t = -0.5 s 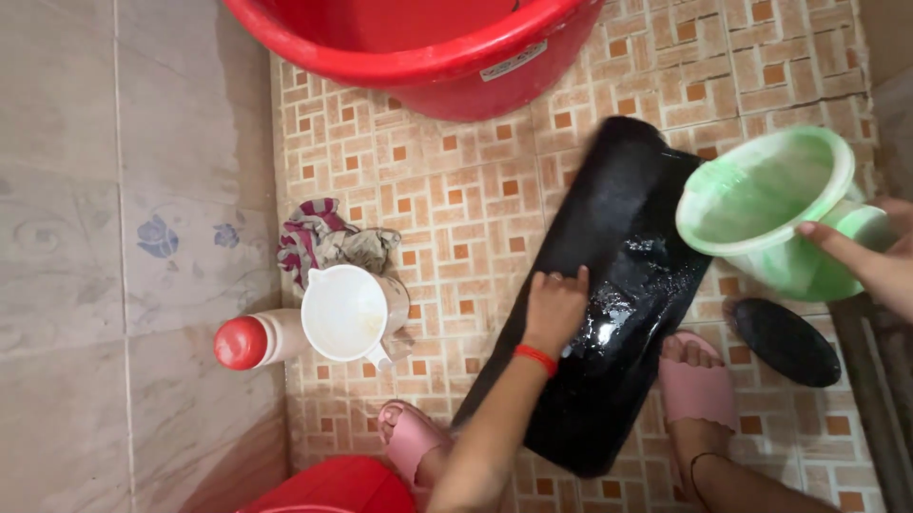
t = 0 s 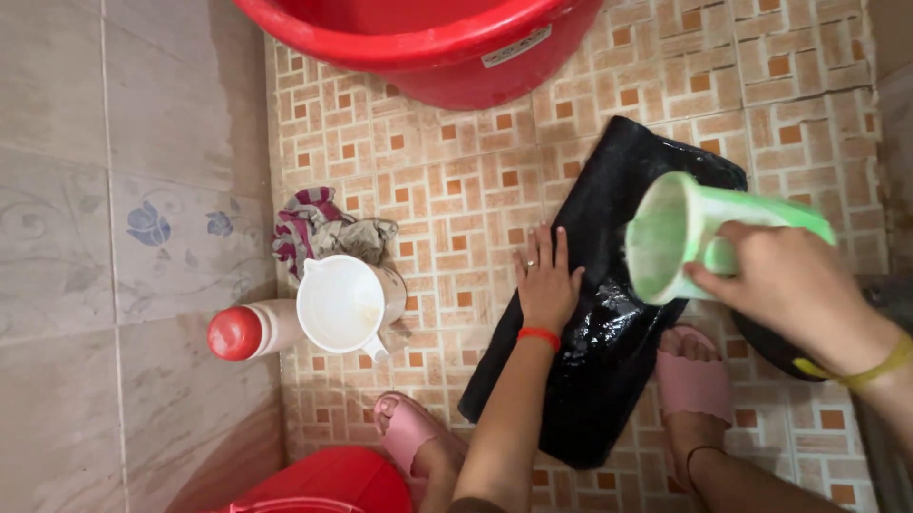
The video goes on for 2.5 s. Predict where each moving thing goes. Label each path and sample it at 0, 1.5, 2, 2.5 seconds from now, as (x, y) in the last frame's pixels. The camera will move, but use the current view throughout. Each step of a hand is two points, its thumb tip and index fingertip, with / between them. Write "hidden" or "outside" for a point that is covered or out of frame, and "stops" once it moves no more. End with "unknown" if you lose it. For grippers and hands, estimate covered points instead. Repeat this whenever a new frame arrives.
green plastic mug: (720, 239) (770, 190) outside outside
wet black cloth: (606, 292) (629, 244) (615, 230) (615, 230)
left hand: (581, 266)/(561, 229) (614, 320)/(623, 276) (496, 108)/(476, 67) outside/(435, 24)
right hand: (695, 274)/(730, 265) (710, 251)/(729, 230) (745, 9)/outside outside

